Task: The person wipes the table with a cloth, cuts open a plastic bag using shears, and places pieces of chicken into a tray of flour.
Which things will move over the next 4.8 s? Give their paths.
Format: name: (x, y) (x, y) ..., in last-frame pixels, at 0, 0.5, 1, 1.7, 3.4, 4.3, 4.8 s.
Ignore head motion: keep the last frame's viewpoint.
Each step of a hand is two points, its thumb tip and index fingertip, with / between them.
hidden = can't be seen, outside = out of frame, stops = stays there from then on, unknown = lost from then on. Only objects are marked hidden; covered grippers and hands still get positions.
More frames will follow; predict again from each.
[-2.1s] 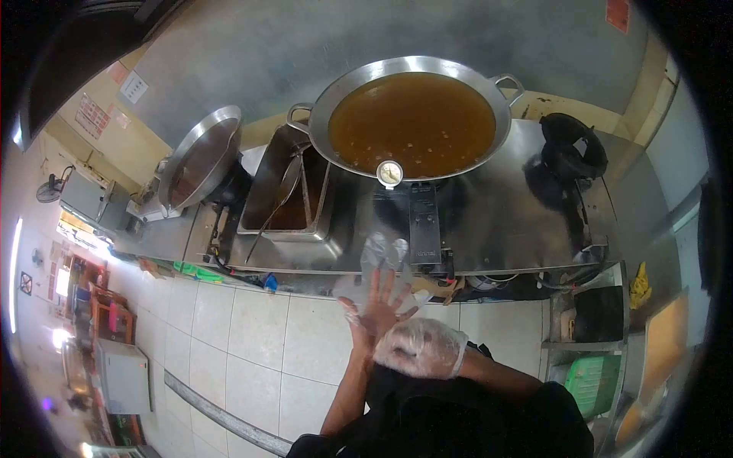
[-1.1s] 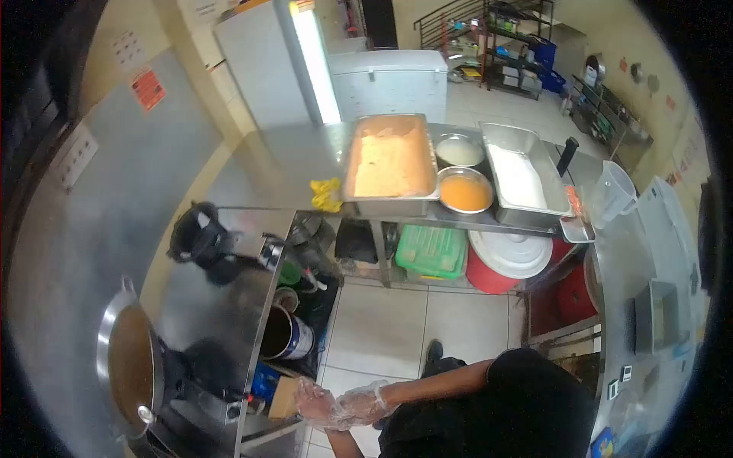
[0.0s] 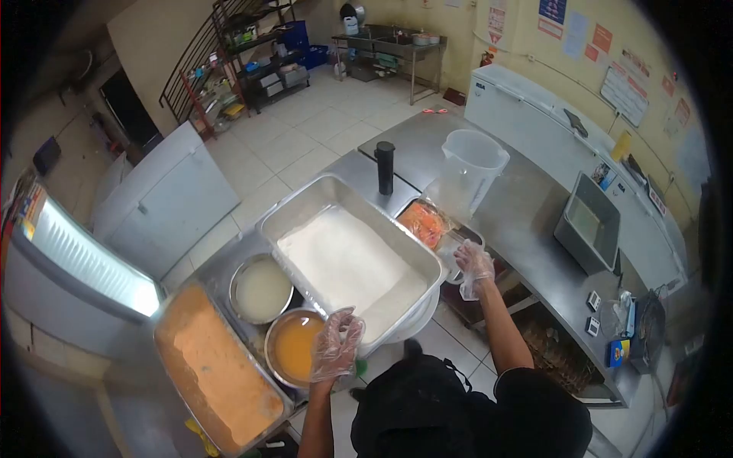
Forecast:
clear plastic pitcher: (470, 172) (470, 172) (471, 167) (523, 164) (534, 163) stops
pink-handled shears: (435, 111) (435, 111) (435, 111) (435, 111) (440, 162) (460, 196) (501, 232)
left hand: (357, 325)/(350, 313) (387, 251)/(368, 236) (387, 249)/(378, 232) (387, 244)/(380, 239) (387, 216)/(374, 211) (365, 236)/(356, 231) (366, 223)/(361, 213)
right hand: (468, 241)/(463, 243) (451, 215)/(447, 223) (509, 164)/(507, 165) (544, 174)/(552, 171) (444, 131)/(444, 132) (469, 180)/(476, 182) (507, 220)/(514, 226)

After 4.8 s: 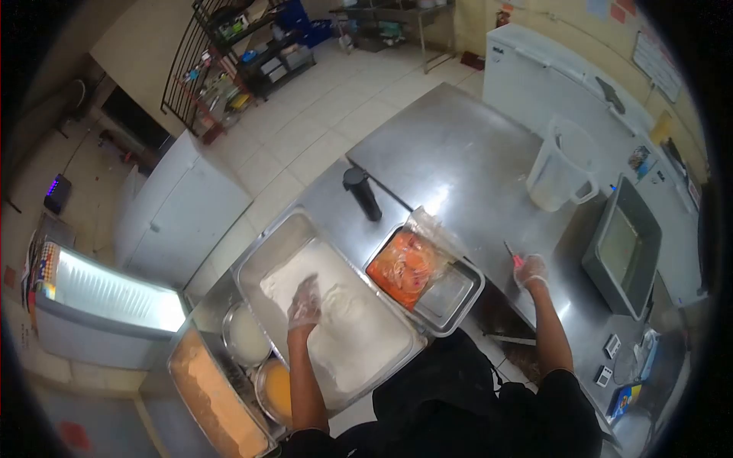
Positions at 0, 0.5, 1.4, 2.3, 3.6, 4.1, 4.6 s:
pink-handled shears: (514, 256) (528, 261) (453, 276) hidden hidden hidden (449, 273)
clear plastic bag of chicken: (407, 262) (412, 270) (409, 273) (411, 277) (420, 238) (410, 233) (406, 257)
left hand: (319, 295)/(314, 281) (437, 227)/(453, 208) (411, 262)/(418, 256) (421, 267)/(421, 259) (440, 223)/(438, 220) (433, 205)/(434, 214) (411, 200)/(415, 210)
right hand: (517, 260)/(525, 266) (533, 268)/(540, 256) (472, 293)/(472, 270) (454, 289)/(448, 266) (406, 287)/(415, 267) (415, 281)/(425, 273) (469, 283)/(473, 271)

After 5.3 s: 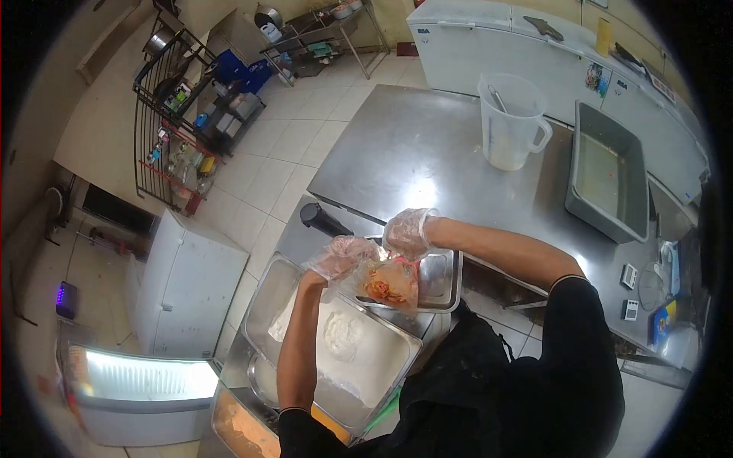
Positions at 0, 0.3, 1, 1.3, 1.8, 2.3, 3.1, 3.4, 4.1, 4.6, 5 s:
pink-handled shears: (401, 259) (397, 259) (388, 261) (373, 265) hidden hidden (363, 266) (392, 261) (460, 249) (502, 237) (503, 236)
clear plastic bag of chicken: (386, 281) (397, 274) (386, 273) (389, 277) (387, 278) (385, 277) (385, 282) (384, 279) (389, 289) (390, 296) (380, 299)
left hand: (366, 262)/(371, 256) (376, 249)/(378, 245) (350, 230)/(349, 236) (348, 228)/(348, 232) (352, 228)/(356, 231) (346, 229)/(351, 232) (345, 229)/(346, 230) (356, 230)/(357, 232) (388, 243)/(391, 235) (379, 285)/(372, 261) (376, 302)/(378, 282)
right hand: (405, 254)/(400, 246) (387, 256)/(382, 252) (399, 261)/(392, 248) (392, 268)/(384, 259) (384, 264)/(373, 257) (376, 264)/(361, 256) (388, 276)/(379, 261) (375, 281)/(367, 270) (459, 268)/(469, 243) (504, 248)/(509, 239) (380, 313)/(380, 297)

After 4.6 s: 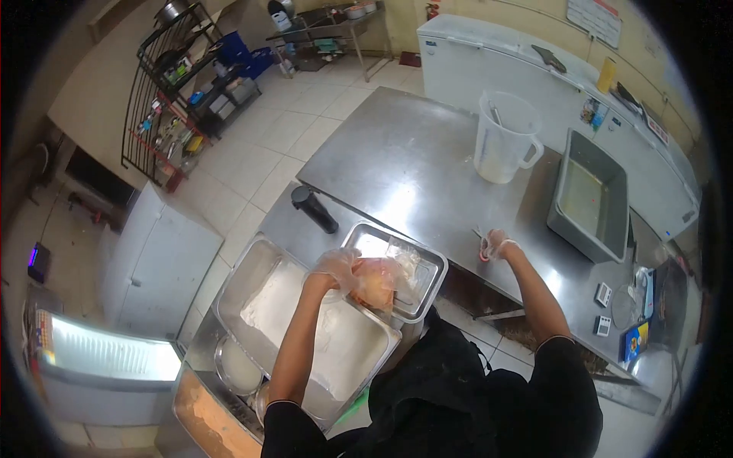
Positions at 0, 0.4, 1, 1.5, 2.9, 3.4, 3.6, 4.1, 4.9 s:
clear plastic bag of chicken: (374, 283) (366, 284) (375, 268) (376, 256) (344, 271) (344, 271) (344, 265) (357, 258) (358, 261)
small raw chicken piece: hidden hidden hidden hidden (286, 326) (287, 343) (292, 339) stops
raw chicken piece: hidden hidden hidden hidden (304, 309) (301, 330) (310, 325) (318, 326) (316, 327)
left hand: (365, 271)/(360, 247) (359, 289)/(363, 269) (370, 272)/(364, 272) (387, 265)/(381, 265) (347, 339)/(349, 332) (314, 350)/(302, 343) (321, 339)/(300, 327) (325, 339)/(310, 329) (318, 342)/(305, 333)
right hand: (485, 253)/(491, 245) (367, 296)/(367, 280) (391, 260)/(388, 250) (387, 288)/(382, 274) (294, 326)/(289, 312) (391, 257)/(387, 253) (381, 255)/(370, 249) (369, 258)/(365, 248) (375, 267)/(370, 259)

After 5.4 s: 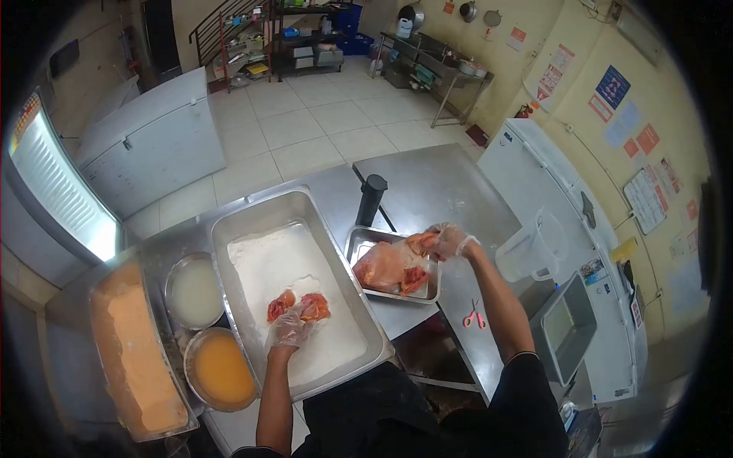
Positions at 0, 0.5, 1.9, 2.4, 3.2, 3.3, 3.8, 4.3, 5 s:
raw chicken piece: (421, 243) (336, 270) (307, 280) stops
raw chicken piece: hidden hidden (413, 275) (358, 283) (296, 312) (296, 312) (308, 303) (297, 313) (297, 313)
raw chicken piece: hidden hidden hidden hidden hidden hidden hidden (411, 230) (301, 275)
left hand: (314, 321)/(308, 301) (310, 321)/(303, 307) (318, 329)/(314, 330) (317, 329)/(313, 328) (329, 343)/(321, 342) (330, 340)/(322, 341) (340, 309)/(333, 307) (385, 283)/(373, 269) (331, 340)/(314, 335)
right hand: (429, 246)/(426, 241) (347, 270)/(342, 252) (410, 278)/(409, 275) (370, 269)/(363, 266) (395, 265)/(391, 258) (390, 261)/(387, 260) (386, 267)/(381, 259) (409, 241)/(405, 234) (302, 269)/(300, 262)

